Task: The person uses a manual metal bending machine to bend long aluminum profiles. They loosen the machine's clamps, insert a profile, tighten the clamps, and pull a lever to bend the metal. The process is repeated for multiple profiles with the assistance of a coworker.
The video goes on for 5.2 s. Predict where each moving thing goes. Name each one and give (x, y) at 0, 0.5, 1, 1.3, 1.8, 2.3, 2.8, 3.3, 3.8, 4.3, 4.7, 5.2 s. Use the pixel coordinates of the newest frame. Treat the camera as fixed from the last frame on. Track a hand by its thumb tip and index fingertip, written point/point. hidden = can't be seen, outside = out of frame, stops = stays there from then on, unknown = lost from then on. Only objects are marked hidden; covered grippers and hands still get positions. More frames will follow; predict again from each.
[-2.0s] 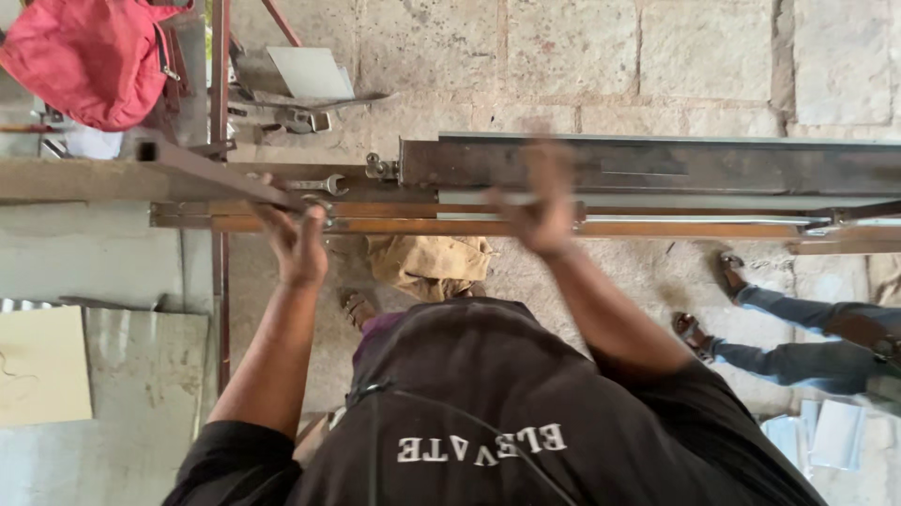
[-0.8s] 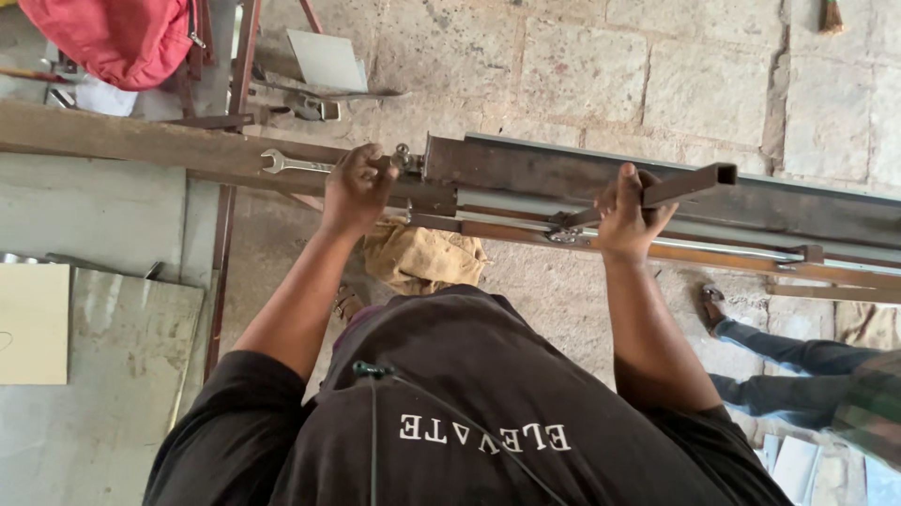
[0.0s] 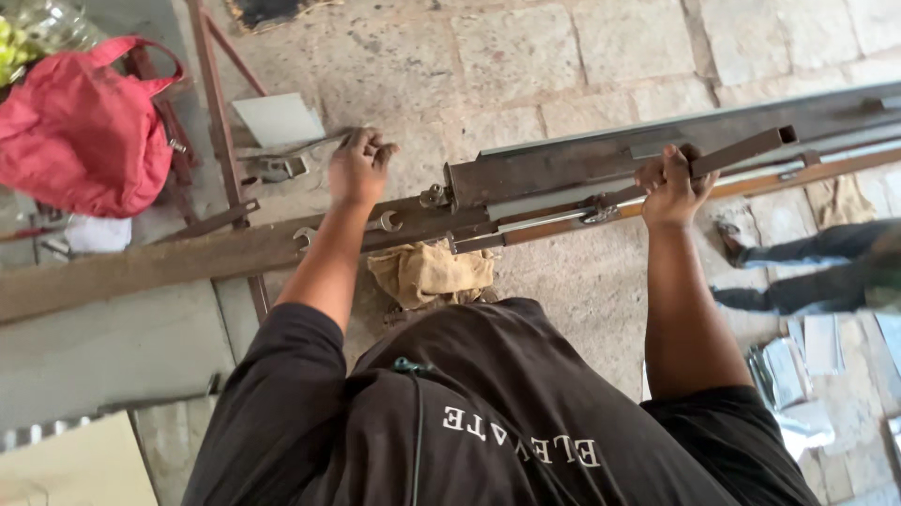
bending bar with square tube lever: (697, 167) (713, 156) (716, 160) (723, 173) (700, 208) (711, 212) (703, 200) (685, 184) (674, 170) (675, 171) (659, 152) (641, 138)
clamp bolt with nut: (434, 197) (434, 197) (434, 197) (434, 197) (434, 197) (434, 197) (434, 197) (434, 197) (434, 197) (434, 197) (434, 197) (418, 178)
left hand: (411, 174)/(403, 152) (422, 166)/(420, 150) (428, 156)/(422, 134) (438, 174)/(425, 153) (429, 201)/(427, 175) (427, 197)/(421, 180) (431, 192)/(425, 162) (424, 179)/(415, 150) (418, 165)/(410, 138) (419, 184)/(415, 155) (409, 188)/(404, 162) (421, 183)/(407, 177)
right hand: (669, 152)/(674, 174) (681, 139)/(683, 160) (686, 143)/(687, 163) (692, 155)/(693, 175) (679, 189)/(685, 195) (682, 194)/(680, 211) (670, 185)/(675, 198) (653, 171)/(658, 188) (645, 160)/(646, 166) (641, 160)/(642, 171) (631, 138)/(637, 154) (610, 134)/(616, 145)

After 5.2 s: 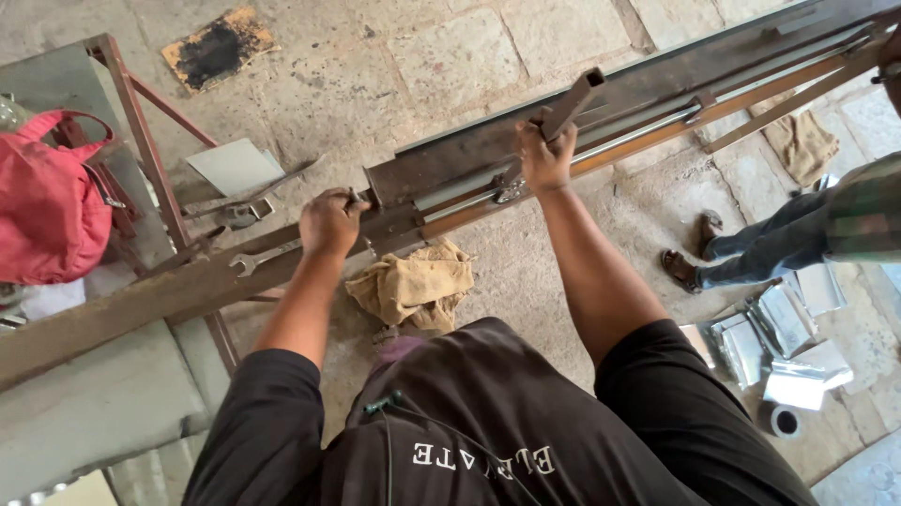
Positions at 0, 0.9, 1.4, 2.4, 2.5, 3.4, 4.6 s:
bending bar with square tube lever: (555, 124) (556, 150) (548, 136) (572, 118) (574, 109) (600, 103) (588, 107)
silver open-ended wrench: (279, 253) (279, 253) (279, 253) (279, 253) (279, 253) (289, 251) (334, 249)
left hand: (365, 205)/(351, 202) (350, 214)/(343, 212) (365, 213)/(348, 207) (368, 212)/(358, 203) (364, 210)/(361, 203) (304, 245)/(280, 217) (326, 245)/(328, 236)
right hand: (526, 126)/(533, 134) (500, 168)/(530, 144) (491, 155)/(505, 134) (507, 157)/(511, 143) (507, 153)/(511, 138) stops

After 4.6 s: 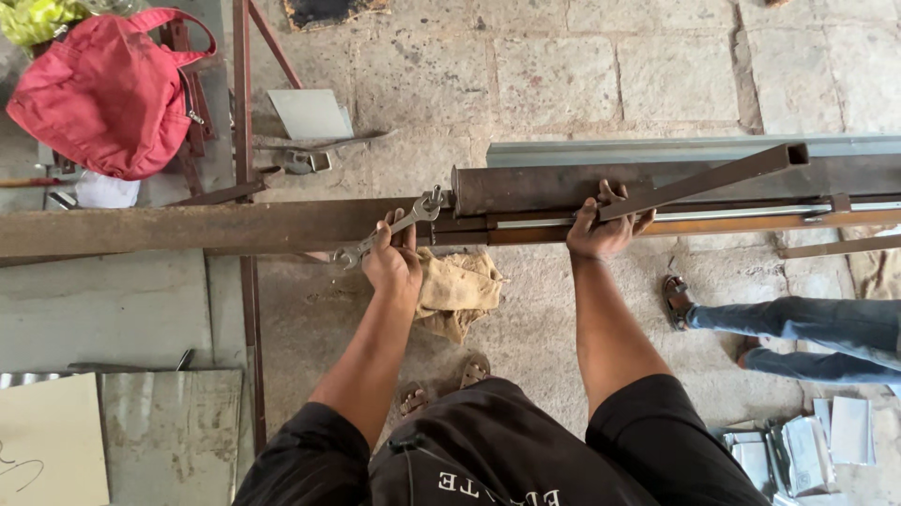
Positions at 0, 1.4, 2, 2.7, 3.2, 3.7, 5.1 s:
silver open-ended wrench: (389, 232) (389, 215) (409, 146) (394, 188) (386, 178) (389, 211) (346, 217)
left hand: (381, 225)/(386, 216) (386, 206)/(387, 209) (411, 125)/(407, 125) (393, 178)/(396, 184) (387, 165)/(387, 166) (377, 200)/(378, 206) (361, 216)/(354, 190)

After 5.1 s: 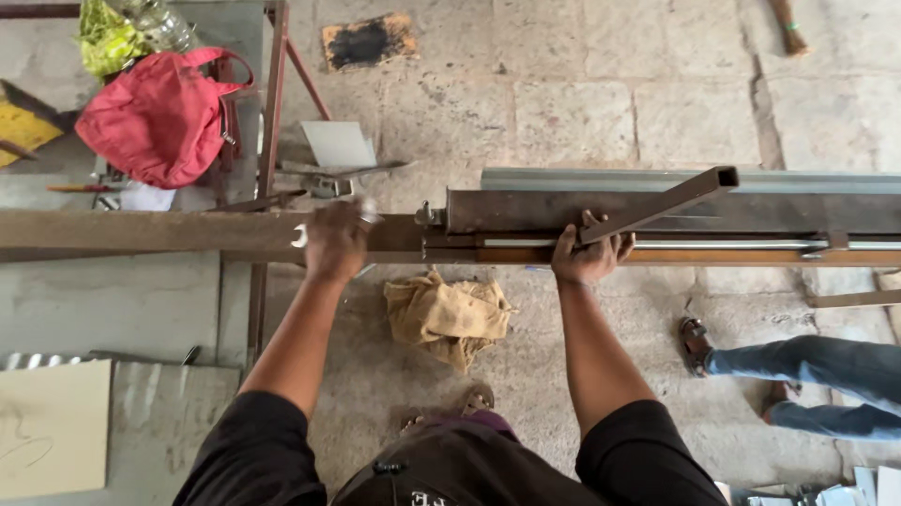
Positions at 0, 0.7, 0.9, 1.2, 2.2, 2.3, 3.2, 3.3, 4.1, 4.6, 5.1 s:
bending bar with square tube lever: (653, 207) (636, 207) (639, 201) (627, 214) (649, 263) (654, 283) (613, 335) (610, 337) (626, 357) (626, 372) (327, 376)
silver open-ended wrench: (338, 225) (392, 227) stops
left hand: (356, 227)/(351, 204) (374, 234)/(377, 215) (368, 232)/(374, 214) (368, 233)/(368, 210) (671, 265)/(671, 246) (664, 278)/(666, 256) (604, 382)/(599, 369) (609, 384)/(601, 374) (211, 430)/(220, 403) (413, 261)/(422, 270) (127, 265)/(140, 268)
right hand: (571, 226)/(585, 215) (565, 227)/(580, 210) (563, 224)/(580, 208) (551, 241)/(574, 216) (610, 254)/(667, 237) (612, 274)/(671, 240) (564, 387)/(615, 360) (573, 395)/(612, 362) outside/(269, 475) (614, 378)/(646, 371) (344, 432)/(346, 412)

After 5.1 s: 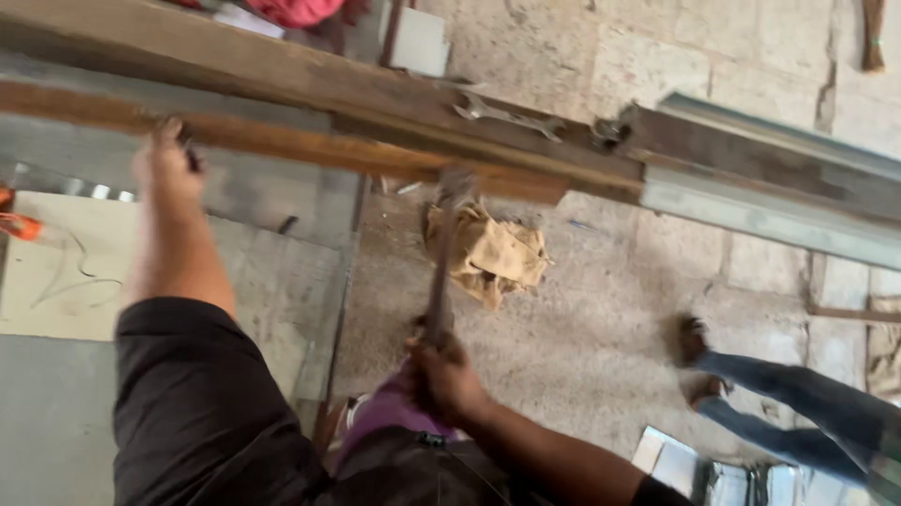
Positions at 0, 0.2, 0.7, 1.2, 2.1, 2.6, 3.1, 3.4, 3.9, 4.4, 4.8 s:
bending bar with square tube lever: (443, 274) (396, 272) (342, 216) (372, 136) stops
silver open-ended wrench: (510, 118) (510, 118) (510, 118) (516, 156) (527, 151) (521, 154) (542, 156) (604, 171) (628, 121) (617, 139) (661, 88)
clamp bolt with nut: (608, 132) (608, 132) (608, 132) (608, 132) (608, 132) (588, 151) (603, 141) (633, 131) (627, 147) (598, 138) (658, 79)
left hand: (180, 118)/(191, 128) (143, 120)/(152, 136) (372, 261)/(373, 253) (492, 171)/(493, 147) (511, 133)/(512, 130) (508, 142)/(507, 138) (512, 156)/(503, 148) (593, 230)/(580, 199) (593, 200)/(598, 191) (427, 163)/(431, 164) (453, 106)/(456, 106)
right hand: (428, 344)/(427, 325) (376, 291)/(379, 293) (356, 194)/(355, 183) (605, 240)/(580, 234) (665, 239)/(645, 234) (630, 219)/(614, 216) (480, 185)/(478, 134) (561, 237)/(577, 234) (638, 61)/(634, 58) (641, 120)/(636, 121) (623, 127)/(647, 92)

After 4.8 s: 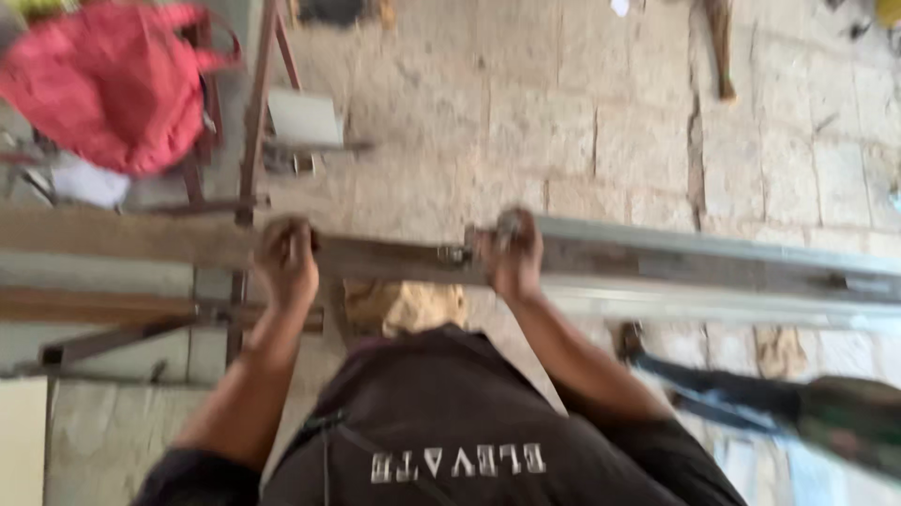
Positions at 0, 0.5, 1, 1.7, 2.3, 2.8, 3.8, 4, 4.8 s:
silver open-ended wrench: (493, 236) (432, 268) (403, 278) (380, 285) stops
clamp bolt with nut: (453, 254) (453, 254) (453, 254) (482, 267) (470, 270) (470, 270) (470, 270) (474, 262) (467, 268)
left hand: (308, 236)/(312, 234) (415, 287)/(418, 276) (393, 286)/(397, 263) (485, 264)/(473, 244) (473, 243)/(458, 243) (465, 249)/(461, 244) (460, 247)/(459, 238) (466, 250)/(464, 241) (458, 245)/(458, 232)
right hand: (480, 248)/(499, 212) (453, 247)/(454, 230) (480, 273)/(507, 224) (495, 281)/(505, 230) (501, 279)/(500, 234) (500, 277)/(496, 236) stops

